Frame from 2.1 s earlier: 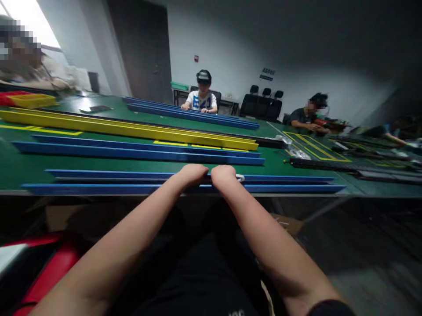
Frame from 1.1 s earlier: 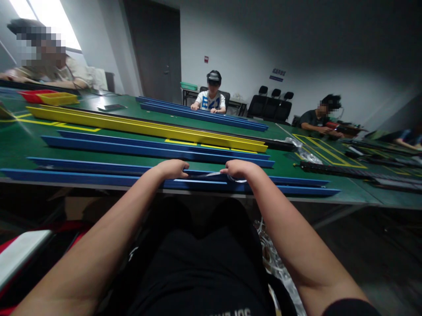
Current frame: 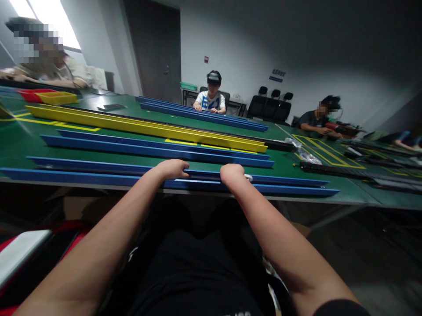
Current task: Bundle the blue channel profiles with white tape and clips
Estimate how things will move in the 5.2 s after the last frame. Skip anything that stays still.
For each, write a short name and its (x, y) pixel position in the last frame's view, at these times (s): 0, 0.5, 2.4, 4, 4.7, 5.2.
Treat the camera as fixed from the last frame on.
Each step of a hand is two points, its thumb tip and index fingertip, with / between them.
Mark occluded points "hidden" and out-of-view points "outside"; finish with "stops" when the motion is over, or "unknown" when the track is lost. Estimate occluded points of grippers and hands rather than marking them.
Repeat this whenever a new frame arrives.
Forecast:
long blue channel profile: (175, 181) (175, 180) (155, 180) (148, 179) stops
white tape strip: (248, 177) (248, 179) (231, 178) (256, 178) stops
right hand: (225, 179)/(226, 175) (223, 179)/(225, 176) (202, 178)/(206, 175) (231, 180)/(232, 176) unknown

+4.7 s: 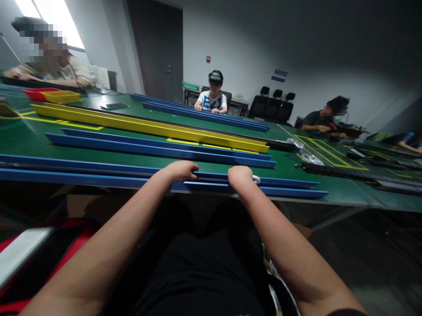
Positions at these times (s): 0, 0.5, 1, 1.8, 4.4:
left hand: (197, 178)/(195, 175) (198, 178)/(194, 176) (198, 179)/(195, 176) (198, 179)/(195, 176) (222, 181)/(219, 178)

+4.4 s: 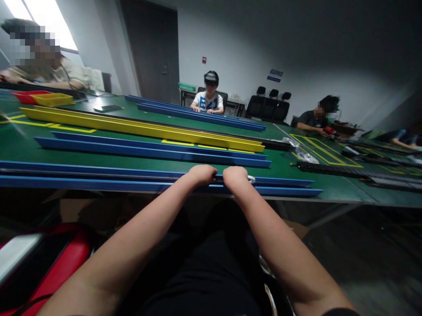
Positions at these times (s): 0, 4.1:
long blue channel profile: (146, 181) (128, 180)
left hand: (216, 181)/(213, 179) (187, 179)/(184, 176)

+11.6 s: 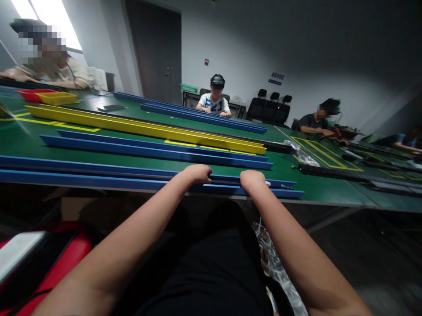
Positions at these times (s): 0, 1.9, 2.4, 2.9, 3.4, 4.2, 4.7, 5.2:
long blue channel profile: (134, 179) (120, 178) (117, 178) (118, 178) (118, 179) (118, 178) (118, 178) (121, 179)
white tape strip: (268, 183) (234, 180) (209, 178) (221, 183) (251, 181) (255, 181) stops
left hand: (210, 182)/(209, 178) (190, 180)/(186, 178) (205, 181)/(201, 179) stops
right hand: (246, 181)/(244, 181) (209, 180)/(210, 177) (208, 179)/(213, 176) (225, 183)/(229, 181) (228, 181)/(226, 180) (230, 183)/(233, 182) stops

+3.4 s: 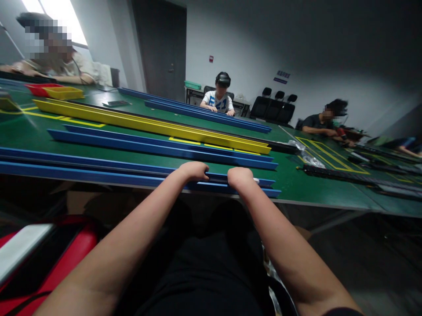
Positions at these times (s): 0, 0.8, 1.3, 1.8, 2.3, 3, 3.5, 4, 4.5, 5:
left hand: (209, 180)/(205, 176) (208, 179)/(205, 175) (208, 179)/(206, 175) (208, 179)/(206, 175) (224, 182)/(220, 179) (203, 180)/(204, 176) (206, 179)/(203, 176) (217, 181)/(212, 177) (227, 182)/(219, 178) (231, 183)/(224, 179)

